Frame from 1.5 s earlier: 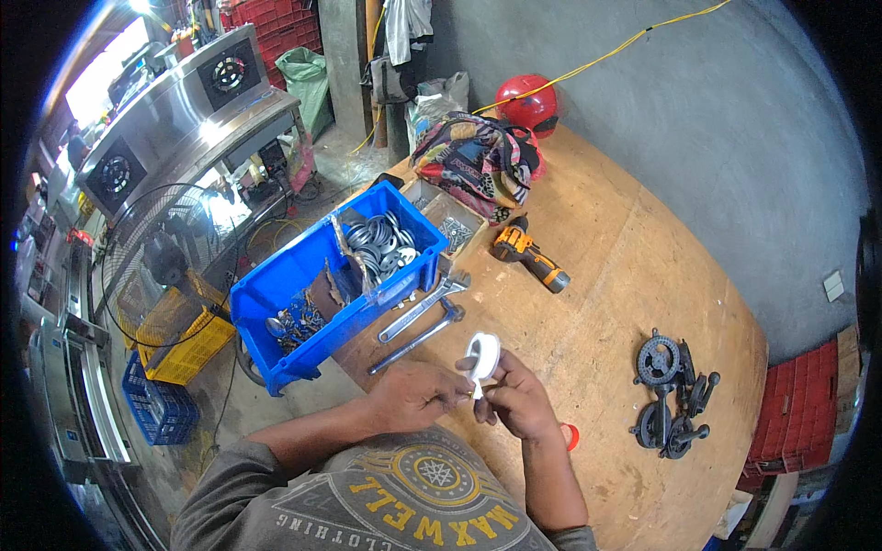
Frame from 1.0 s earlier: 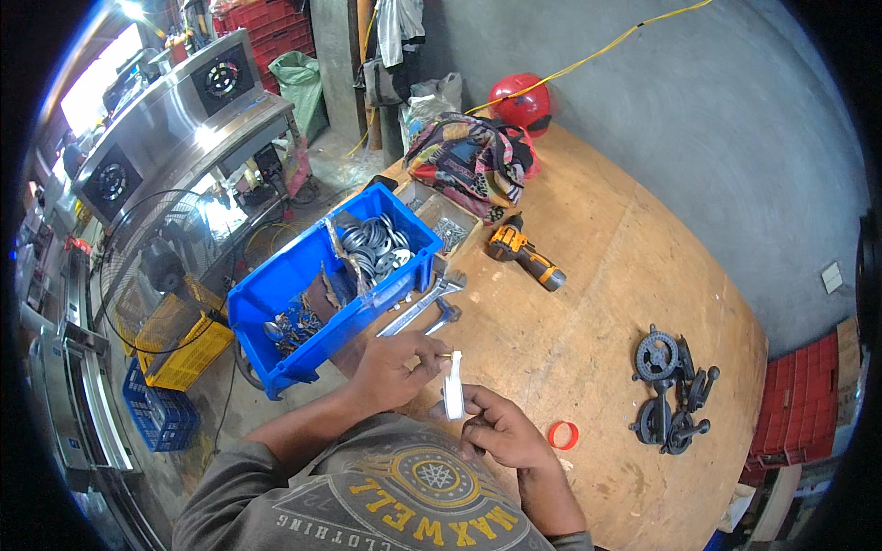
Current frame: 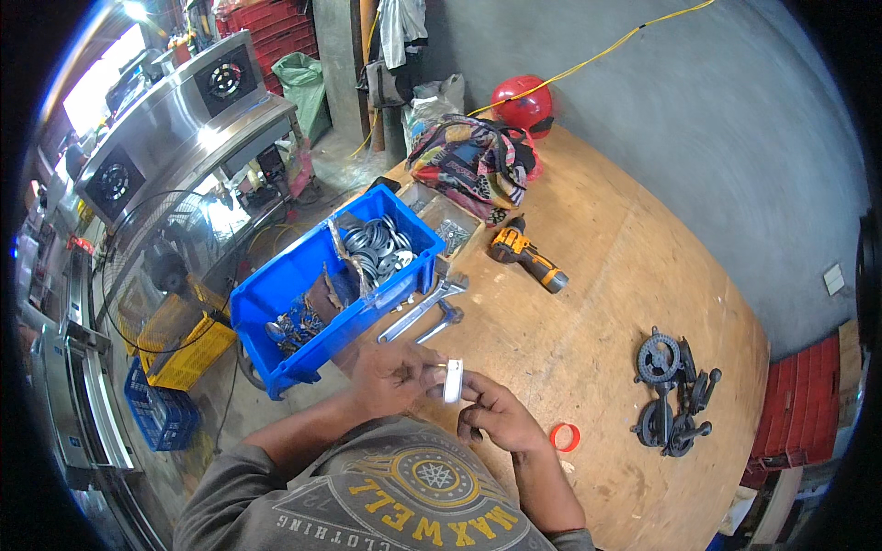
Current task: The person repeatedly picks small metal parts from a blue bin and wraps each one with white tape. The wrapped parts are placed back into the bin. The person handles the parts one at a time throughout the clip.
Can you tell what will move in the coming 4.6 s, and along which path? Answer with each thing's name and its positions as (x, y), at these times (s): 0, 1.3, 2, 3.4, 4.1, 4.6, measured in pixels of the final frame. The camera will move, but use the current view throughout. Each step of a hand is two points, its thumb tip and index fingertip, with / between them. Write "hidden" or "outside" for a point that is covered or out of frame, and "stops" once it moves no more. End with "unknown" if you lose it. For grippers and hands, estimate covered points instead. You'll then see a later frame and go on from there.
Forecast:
white thread seal tape roll: (453, 383) (469, 365) (465, 394) (461, 380) (483, 385) (497, 389)
small brass fitting: (444, 365) (451, 387) (450, 371) (442, 391) (437, 346) (436, 346)
left hand: (439, 374)/(413, 376) (446, 392)/(426, 393) (448, 381)/(427, 384) (437, 400)/(444, 379) (434, 355)/(436, 347) (441, 346)/(437, 341)
right hand: (470, 423)/(444, 375) (474, 404)/(457, 355) (476, 432)/(449, 390) (451, 395)/(452, 389) (438, 387)/(434, 385) (499, 390)/(494, 388)

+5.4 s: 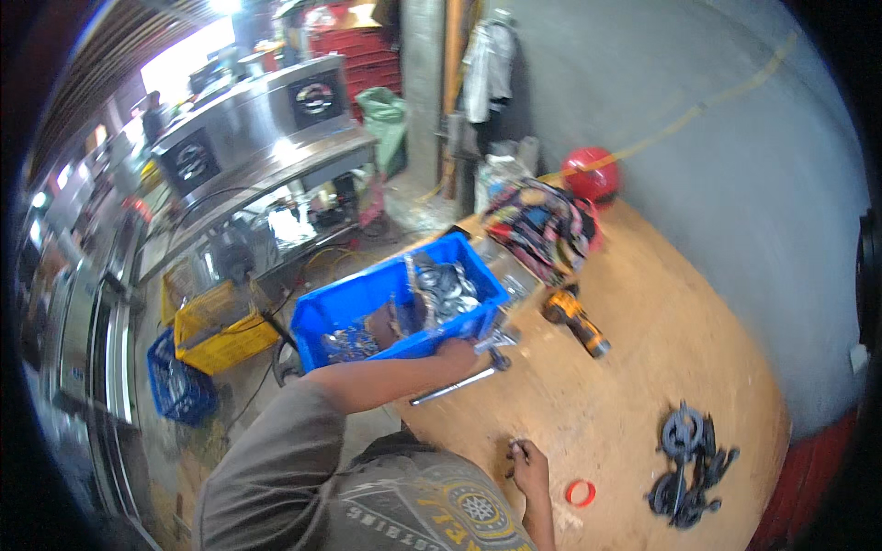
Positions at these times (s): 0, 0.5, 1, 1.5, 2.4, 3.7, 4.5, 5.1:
white thread seal tape roll: (514, 449) (511, 458) (499, 424) (487, 418) (455, 348) (460, 350) (492, 363) (445, 381)
small brass fitting: hidden hidden hidden hidden (416, 374) (427, 369) (424, 374) (432, 344)
left hand: (472, 360)/(469, 354) (410, 370)/(412, 354) (356, 353)/(369, 349) (355, 360)/(359, 359) (406, 379)/(414, 361) (428, 380)/(434, 353) (422, 385)/(433, 366) (429, 351)/(437, 338)
right hand: (514, 445)/(512, 443) (511, 455)/(508, 455) (494, 425)/(493, 426) (483, 423)/(480, 425) (454, 365)/(448, 367) (452, 384)/(470, 346) (470, 389)/(477, 371) (428, 380)/(442, 376)

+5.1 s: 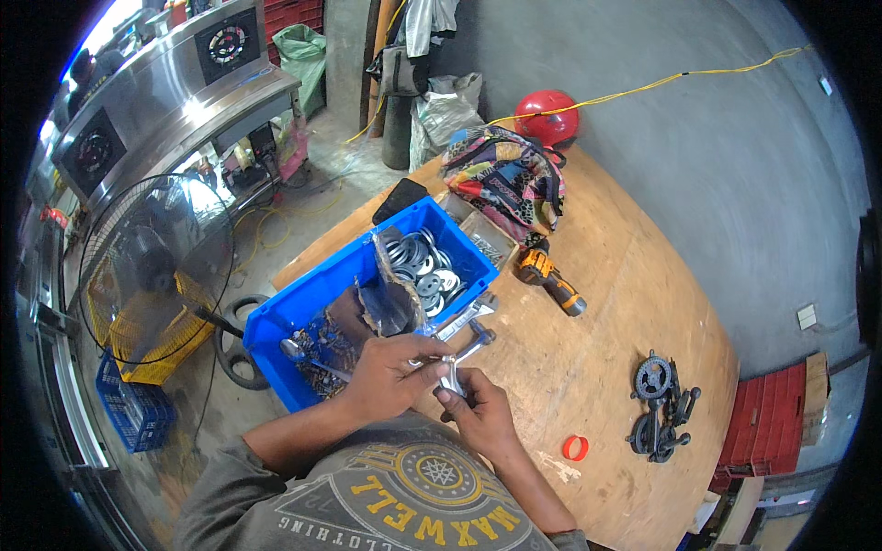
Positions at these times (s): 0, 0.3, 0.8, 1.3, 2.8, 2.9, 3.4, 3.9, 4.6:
white thread seal tape roll: (453, 387) (441, 392) (487, 400) (491, 352) (455, 366) (444, 386) (445, 401) (479, 368) (447, 407)
small brass fitting: (444, 360) (434, 335) (458, 369) (467, 403) (449, 404) (446, 394) (439, 359) (454, 406) (435, 380)
left hand: (443, 370)/(446, 350) (435, 345)/(435, 329) (448, 376)/(454, 362) (455, 411)/(456, 399) (432, 413)/(431, 404) (428, 393)/(425, 383) (434, 368)/(432, 359) (436, 415)/(441, 408) (430, 392)/(437, 374)
right hand: (437, 392)/(445, 380) (431, 407)/(442, 390) (494, 424)/(476, 398) (505, 395)/(486, 340) (469, 410)/(446, 356) (457, 432)/(433, 377) (462, 447)/(433, 397) (494, 418)/(466, 361) (448, 407)/(451, 385)

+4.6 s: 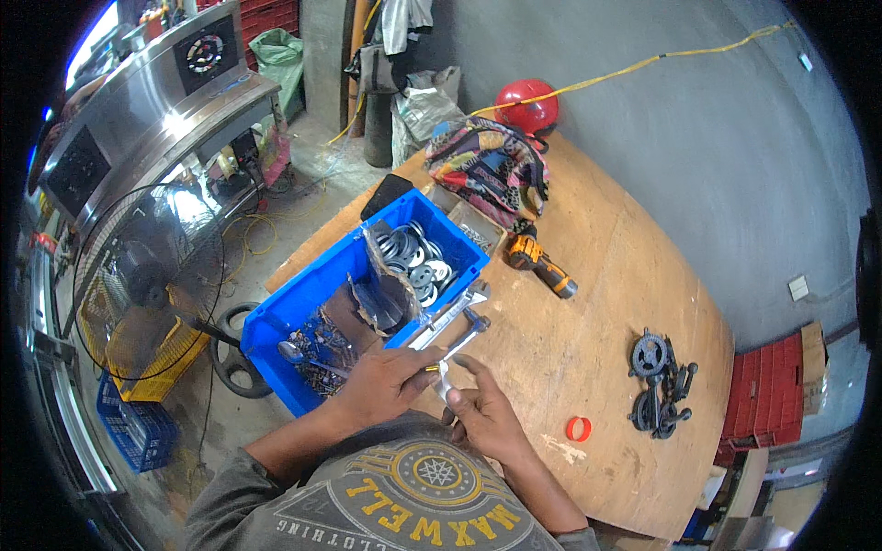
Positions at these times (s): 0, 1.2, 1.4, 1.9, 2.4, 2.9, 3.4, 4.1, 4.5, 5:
white thread seal tape roll: (449, 394) (479, 401) (482, 393) (532, 397) (515, 424) (512, 407) (512, 414) (516, 422) (512, 418) (513, 411)
small brass fitting: (436, 368) (468, 396) (471, 380) hidden hidden hidden hidden hidden hidden hidden
left hand: (431, 380)/(436, 361) (472, 405)/(467, 392) (475, 387)/(470, 376) (456, 320)/(450, 318) (452, 348)/(452, 335) (305, 351)/(314, 337) (319, 343)/(318, 329) (428, 325)/(428, 320) (372, 365)/(366, 354) (306, 334)/(305, 333)
right hand: (450, 394)/(451, 372) (476, 402)/(474, 394) (481, 391)/(478, 386) (535, 387)/(530, 384) (521, 414)/(518, 412) (514, 391)/(512, 391) (515, 400)/(512, 399) (519, 407)/(516, 406) (513, 403)/(511, 403) (514, 398)/(511, 397)

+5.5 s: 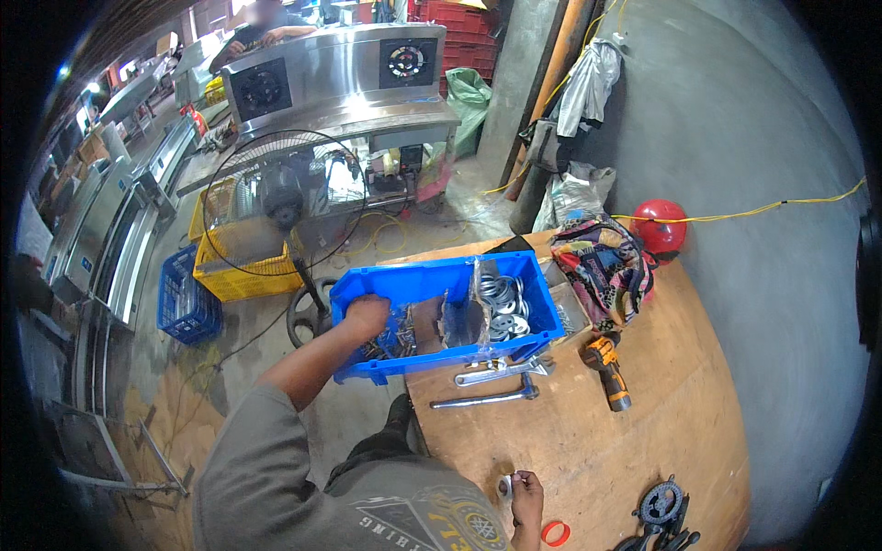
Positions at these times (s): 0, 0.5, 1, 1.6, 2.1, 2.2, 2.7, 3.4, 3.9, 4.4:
white thread seal tape roll: (506, 486) (501, 483) (506, 497) (517, 481) (507, 474) (508, 469) (535, 461) (591, 470) (567, 471) (536, 470)
small brass fitting: hidden hidden hidden hidden (409, 317) (433, 352) (523, 466) (519, 451) (505, 457) (517, 482)
left hand: (381, 320)/(380, 314) (468, 410)/(465, 406) (470, 426)/(481, 407) (393, 346)/(402, 340) (407, 321)/(410, 307) (428, 362)/(435, 347) (515, 476)/(526, 460) (510, 448)/(527, 450) (498, 470)/(503, 456) (505, 500)/(518, 474)
right hand: (514, 475)/(511, 475) (508, 471)/(505, 472) (513, 485)/(511, 485) (524, 470)/(521, 470) (512, 467)/(509, 464) (513, 463)/(509, 460) (525, 474)/(521, 466) (579, 480)/(576, 475) (552, 482)/(551, 476) (516, 492)/(517, 484)

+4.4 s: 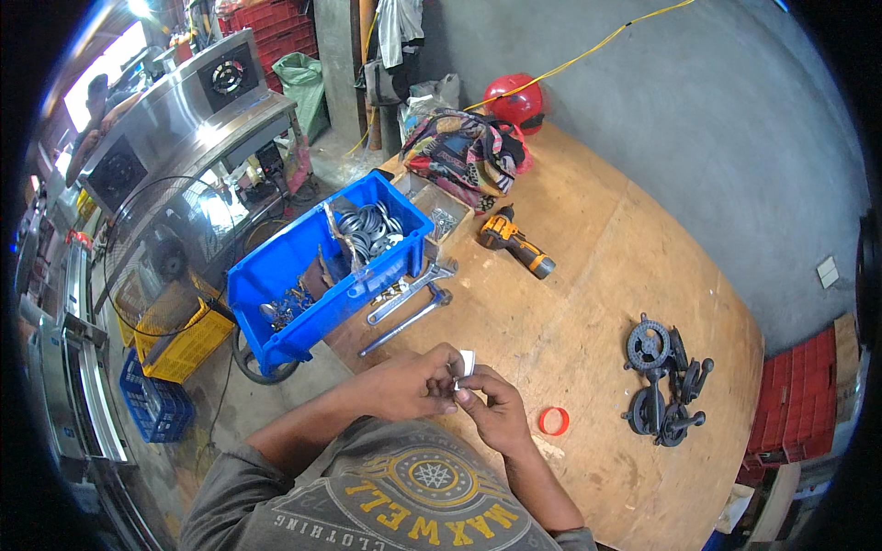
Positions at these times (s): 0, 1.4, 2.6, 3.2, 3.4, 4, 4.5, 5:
white thread seal tape roll: (464, 364) (470, 376) (475, 357) (473, 402) (487, 380) (463, 372) (469, 389) (472, 358)
small brass fitting: (453, 384) (459, 356) (462, 397) (448, 360) (458, 377) (448, 379) (450, 371) (461, 394)
left hand: (452, 407)/(451, 376) (453, 366)/(455, 342) (467, 407)/(449, 386) (448, 372)/(438, 361) (454, 387)/(445, 379) (453, 391)/(440, 378) (442, 381)/(437, 371) (456, 405)/(450, 393)
right hand: (457, 394)/(455, 387) (457, 394)/(474, 359) (487, 366)/(484, 330) (480, 427)/(498, 362) (494, 403)/(513, 334) (471, 390)/(478, 333) (484, 407)/(485, 341) (493, 350)/(485, 310)

